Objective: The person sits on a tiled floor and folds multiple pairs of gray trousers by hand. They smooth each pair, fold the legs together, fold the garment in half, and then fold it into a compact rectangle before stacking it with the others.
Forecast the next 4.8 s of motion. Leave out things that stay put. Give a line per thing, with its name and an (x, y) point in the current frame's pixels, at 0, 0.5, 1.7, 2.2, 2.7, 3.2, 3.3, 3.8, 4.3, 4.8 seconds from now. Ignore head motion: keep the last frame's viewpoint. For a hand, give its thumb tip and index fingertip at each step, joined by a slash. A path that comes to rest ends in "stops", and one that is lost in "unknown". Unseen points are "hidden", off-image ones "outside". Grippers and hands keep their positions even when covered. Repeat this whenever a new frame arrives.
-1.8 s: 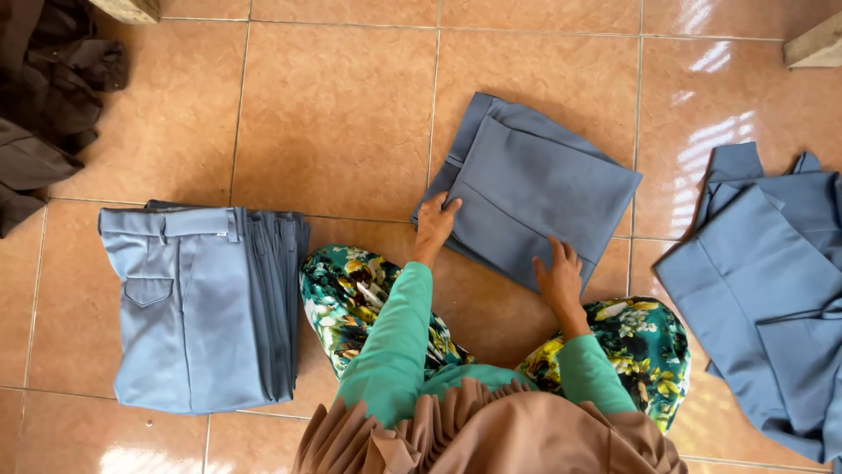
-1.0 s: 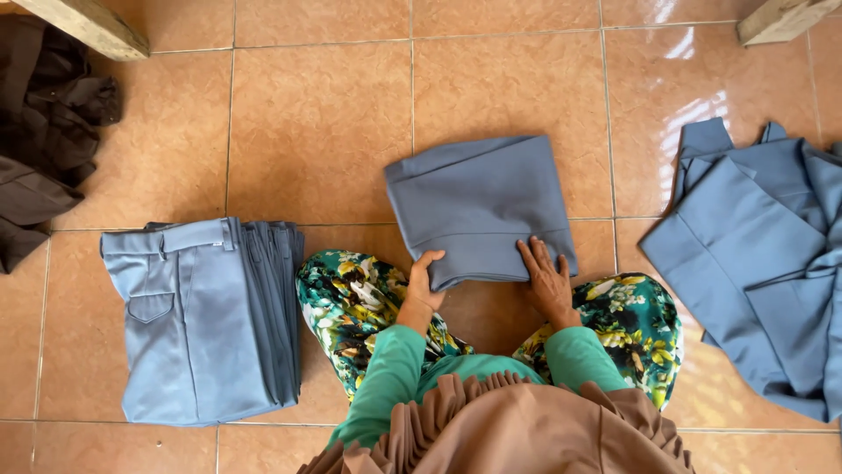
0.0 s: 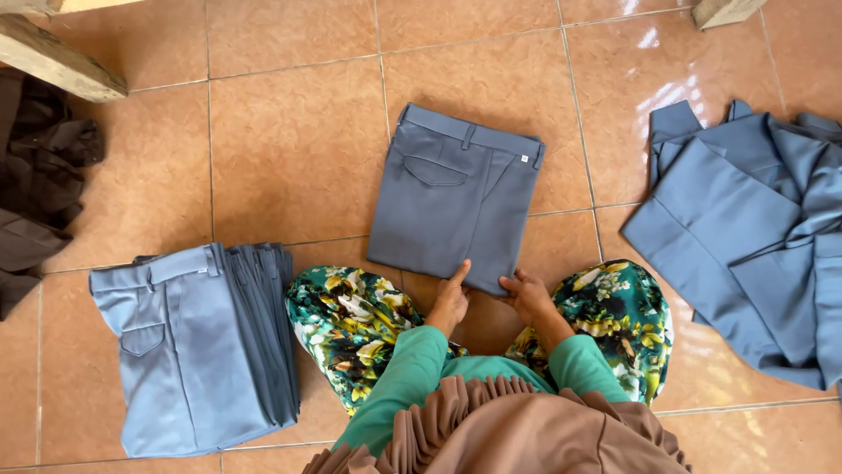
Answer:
gray trousers: (457, 200) (452, 227) (188, 358) (176, 351) stops
left hand: (477, 250)/(454, 267) (445, 287)/(431, 282) (186, 452)/outside (188, 263)/(167, 247) (206, 247)/(185, 235) (414, 217)/(404, 203) (445, 203)/(435, 189) (668, 239)/(667, 220) (746, 250)/(740, 238) (687, 214)/(662, 212)
right hand: (498, 276)/(505, 263) (514, 204)/(525, 210) (229, 276)/(236, 232) (211, 269)/(180, 249) (225, 254)/(205, 227) (433, 213)/(440, 186) (469, 205)/(479, 178) (692, 240)/(714, 227) (820, 267)/outside (675, 231)/(683, 219)

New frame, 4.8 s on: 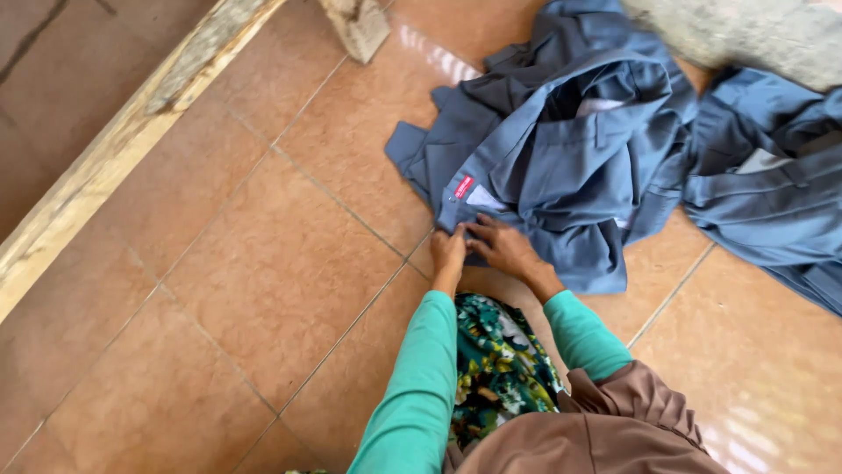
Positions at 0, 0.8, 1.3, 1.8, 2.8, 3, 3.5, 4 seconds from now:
gray trousers: (572, 151) (531, 171) (513, 183) (386, 241) (326, 311) (333, 305) (296, 324) (311, 323)
left hand: (465, 219)/(456, 224) (381, 263)/(383, 271) (356, 259)/(351, 271) (229, 372)/(230, 386) (219, 464)/(268, 436) (233, 405)/(263, 403) outside/(177, 460) (225, 451)/(217, 466)
right hand: (472, 236)/(472, 219) (419, 190)/(420, 181) (401, 296)/(381, 287) (338, 336)/(340, 340) (260, 427)/(266, 426) (275, 415)/(272, 413) (341, 379)/(318, 364) (389, 275)/(397, 256)

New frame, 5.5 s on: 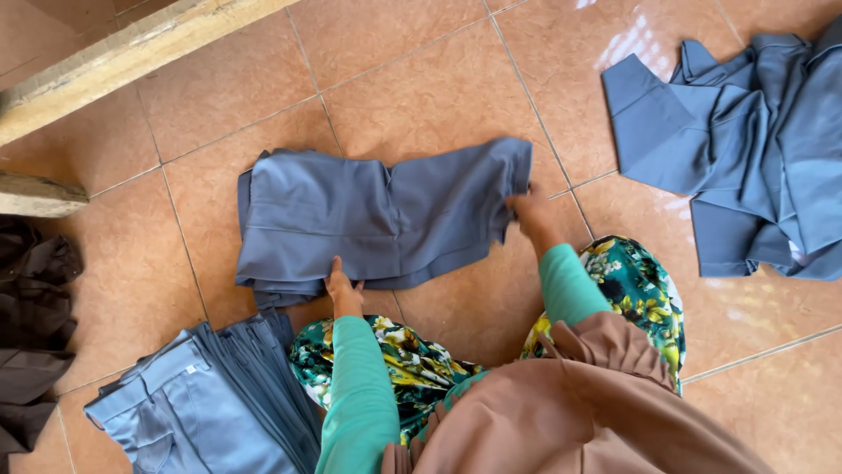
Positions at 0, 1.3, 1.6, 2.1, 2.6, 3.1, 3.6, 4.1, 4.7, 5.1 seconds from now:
gray trousers: (382, 217) (417, 221) (418, 218) (454, 202) (472, 203) (455, 204) (426, 213) (420, 213) (500, 202) (459, 220)
left hand: (336, 254)/(330, 271) (315, 265)/(315, 280) (326, 271)/(299, 290) (416, 231)/(397, 211) (483, 227)/(480, 200) (553, 215)/(557, 203) (433, 223)/(418, 204) (438, 265)/(428, 240) (523, 251)/(530, 239) (410, 251)/(395, 252)
right hand: (511, 205)/(518, 183) (573, 212)/(589, 188) (562, 205)/(596, 193) (616, 185)/(625, 166) (690, 161)/(713, 152) (592, 122)/(603, 79) (569, 190)/(579, 171) (576, 209)/(587, 204) (567, 170)/(576, 163) (466, 268)/(467, 242)

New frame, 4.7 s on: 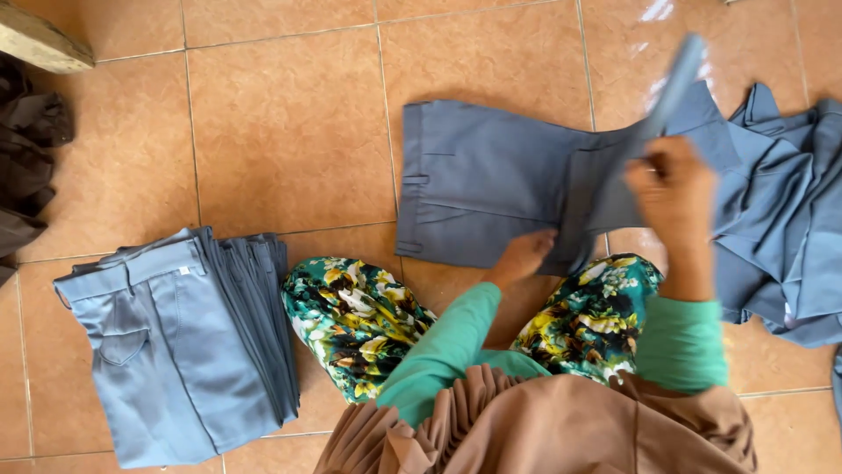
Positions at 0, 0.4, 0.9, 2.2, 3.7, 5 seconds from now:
gray trousers: (539, 184) (490, 192) (491, 190) (461, 187) (460, 181) (104, 376)
left hand: (541, 240)/(549, 230) (430, 210)/(413, 208) (430, 221)/(400, 209) (466, 250)/(450, 265) (468, 255)/(456, 259) (208, 440)/(188, 430)
right hand: (629, 167)/(641, 161) (486, 240)/(494, 215) (500, 278)/(516, 233) (485, 252)/(494, 250) (534, 161)/(553, 152) (174, 267)/(169, 230)

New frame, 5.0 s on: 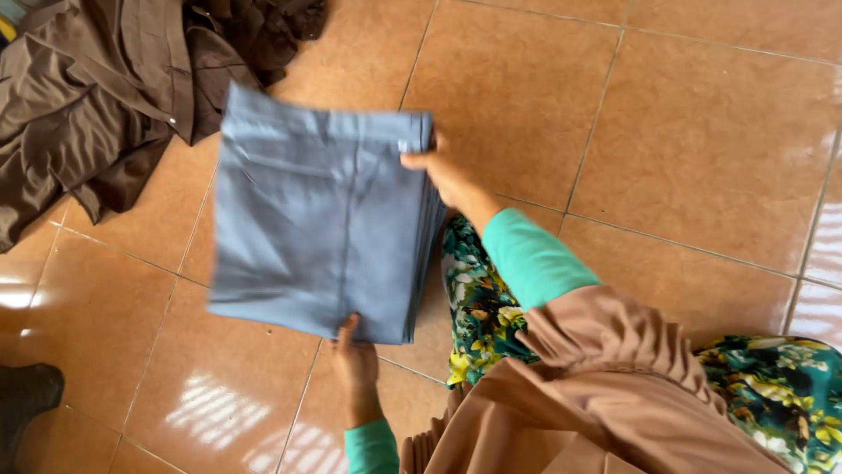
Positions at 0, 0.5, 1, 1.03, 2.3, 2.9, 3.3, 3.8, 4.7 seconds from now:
gray trousers: (320, 221) (346, 241) stops
gray trousers: outside outside outside outside outside outside outside outside (767, 275)
left hand: (355, 316)/(337, 301) (454, 333)/(461, 332) (413, 182)/(388, 155) (417, 181)/(392, 154) (822, 283)/outside outside outside outside (689, 209)/(658, 203)
right hand: (404, 159)/(408, 128) (409, 182)/(421, 139) (443, 182)/(450, 141) (441, 185)/(447, 143) outside outside outside outside (760, 241)/(787, 226)

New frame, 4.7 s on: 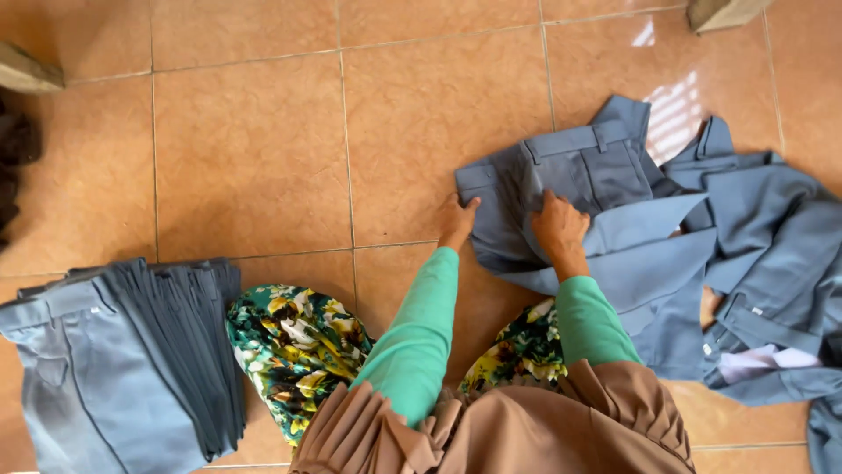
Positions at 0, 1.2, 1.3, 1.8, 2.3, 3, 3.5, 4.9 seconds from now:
gray trousers: (585, 217) (502, 206) (498, 201) (382, 212) (370, 212) (291, 250) (303, 239) (230, 244)
left hand: (482, 193)/(460, 194) (399, 183)/(394, 193) (395, 156)/(391, 165) (260, 226)/(271, 244) (340, 224)/(349, 241) (278, 260)/(306, 278) (285, 238)/(303, 242) (103, 197)/(128, 208)
right hand: (532, 210)/(549, 188) (550, 252)/(553, 232) (556, 229)/(565, 216) (461, 259)/(450, 249) (491, 250)/(461, 251) (475, 282)/(430, 287) (484, 297)/(494, 280) (437, 218)/(438, 213)

